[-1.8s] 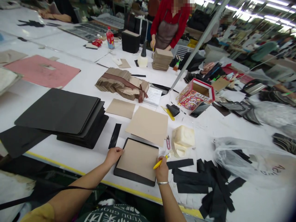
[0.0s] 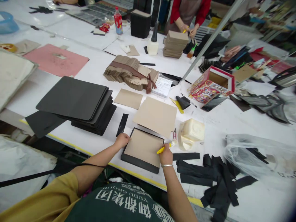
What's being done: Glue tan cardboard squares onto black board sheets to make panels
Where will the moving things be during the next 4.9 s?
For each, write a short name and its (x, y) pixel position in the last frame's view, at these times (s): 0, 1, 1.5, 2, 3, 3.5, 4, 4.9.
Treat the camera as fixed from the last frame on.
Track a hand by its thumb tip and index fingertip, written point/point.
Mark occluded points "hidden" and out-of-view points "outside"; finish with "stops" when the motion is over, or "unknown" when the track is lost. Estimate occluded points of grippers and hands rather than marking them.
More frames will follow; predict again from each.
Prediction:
yellow-handled glue brush: (164, 148) (163, 148) (156, 151) (168, 152) (183, 165) (180, 169) (186, 176) (167, 147)
black fabric strip: (186, 157) (186, 157) (186, 157) (186, 157) (186, 157) (178, 159) (164, 169) (147, 138)
left hand: (131, 138)/(129, 141) (139, 146)/(142, 142) (145, 155)/(146, 142) (143, 160)/(149, 154) (145, 162)/(151, 156) (147, 161)/(152, 153) (168, 172)/(164, 167) (138, 133)/(133, 137)
right hand: (162, 149)/(163, 147) (162, 151)/(162, 147) (157, 149)/(158, 143) (164, 147)/(160, 145) (180, 163)/(179, 161) (176, 165)/(177, 164) (177, 170)/(180, 169) (163, 143)/(166, 143)

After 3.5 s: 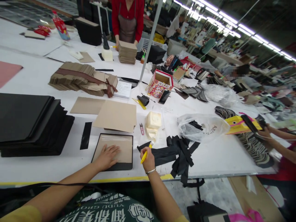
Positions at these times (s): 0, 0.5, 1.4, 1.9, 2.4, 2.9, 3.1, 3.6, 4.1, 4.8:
yellow-handled glue brush: (146, 153) (146, 155) (133, 139) (134, 136) (135, 136) (134, 136) (135, 136) (133, 137) (133, 138) (125, 144)
black fabric strip: (145, 146) (131, 158) (114, 137) (115, 137) (116, 135) (114, 135) (115, 135) (114, 135) (117, 134) (114, 136)
left hand: (117, 158)/(121, 150) (132, 158)/(130, 156) (102, 136)/(98, 141) (102, 134)/(99, 139) (103, 134)/(100, 139) (101, 134)/(100, 139) (102, 134)/(100, 139) (103, 134)/(100, 140) (108, 136)/(107, 131) (107, 147)/(106, 136)
right hand: (143, 152)/(143, 150) (138, 153)/(141, 151) (129, 137)/(132, 137) (129, 135)/(133, 134) (130, 135)/(133, 133) (130, 134)/(133, 133) (130, 135)/(133, 133) (130, 135)/(132, 134) (130, 137)/(132, 133) (125, 145)/(123, 140)

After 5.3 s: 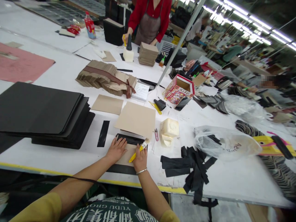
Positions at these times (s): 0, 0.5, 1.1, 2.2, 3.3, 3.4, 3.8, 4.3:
yellow-handled glue brush: (137, 153) (144, 156) (145, 153) (147, 151) (158, 156) (152, 149) (146, 129) (153, 134)
black board sheet: (36, 107) (36, 107) (36, 107) (36, 107) (36, 107) (36, 107) (37, 108) (39, 120)
left hand: (127, 149)/(128, 142) (132, 145)/(134, 144) (134, 150)/(135, 148) (138, 149)/(137, 151) (79, 154)/(83, 146) (49, 142)/(49, 134) outside outside
right hand: (137, 154)/(135, 147) (144, 155)/(144, 148) (143, 153)/(143, 148) (144, 154)/(144, 148) (149, 153)/(152, 148) (144, 148)/(147, 143) (147, 132)/(143, 126) (144, 137)/(149, 130)

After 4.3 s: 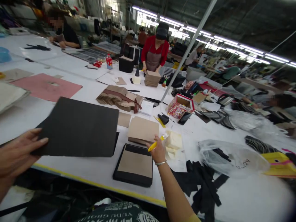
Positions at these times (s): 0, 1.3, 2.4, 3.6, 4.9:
yellow-handled glue brush: (156, 143) (181, 156) (187, 145) (165, 122) (156, 131)
black board sheet: (78, 128) (138, 165) (137, 168) stops
left hand: (59, 143)/(58, 134) (134, 163)/(133, 158) (143, 140)/(144, 138) (144, 140)/(146, 137) (147, 139)/(147, 139)
right hand: (149, 145)/(153, 140) (180, 153)/(177, 157) (188, 143)/(180, 142) (164, 120)/(162, 123) (154, 130)/(150, 127)

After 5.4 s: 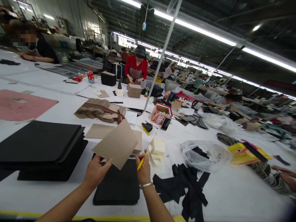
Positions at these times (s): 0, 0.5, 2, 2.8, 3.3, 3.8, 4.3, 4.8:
yellow-handled glue brush: (142, 160) (150, 170) (142, 173) (141, 171) (140, 171) (139, 164) (130, 159) (157, 169)
tan cardboard square: (116, 144) (123, 161) (120, 172) stops
left hand: (112, 158)/(110, 154) (97, 166)/(100, 160) (106, 170)/(103, 177) (106, 169)/(104, 174) (105, 171)/(102, 174) (122, 182)/(126, 176) (123, 185)/(127, 178) (123, 186)/(129, 179)
right hand: (139, 157)/(140, 158) (145, 173)/(147, 172) (138, 171)/(140, 171) (137, 171)/(139, 169) (136, 172)/(138, 169) (135, 162)/(134, 160) (129, 157)/(128, 158) (154, 165)/(152, 166)

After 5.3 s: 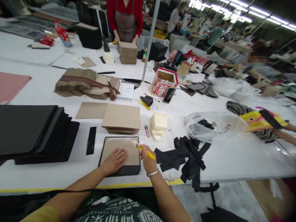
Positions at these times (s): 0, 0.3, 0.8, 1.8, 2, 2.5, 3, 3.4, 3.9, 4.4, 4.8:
yellow-handled glue brush: (144, 150) (119, 141) (168, 159) (142, 164) (138, 159) (141, 141) (139, 139) (140, 139) (139, 139) (134, 145) (134, 145)
black fabric strip: hidden hidden (160, 157) (132, 164) (126, 161) (122, 143) (121, 139) stops
left hand: (123, 162)/(128, 156) (123, 162)/(127, 157) (123, 164)/(128, 157) (130, 162)/(130, 158) (118, 157)/(117, 158) (107, 142)/(106, 142) (106, 139)/(104, 136) (107, 138)/(103, 136) (107, 139)/(104, 136) (123, 154)/(125, 142) (85, 161)/(88, 150)
right hand: (142, 148)/(139, 146) (118, 138)/(117, 140) (164, 157)/(164, 154) (137, 166)/(136, 160) (134, 166)/(134, 159) (136, 141)/(139, 139) (134, 139)/(137, 137) (135, 139)/(138, 136) (135, 139)/(138, 136) (133, 145)/(131, 141) (132, 148)/(130, 143)

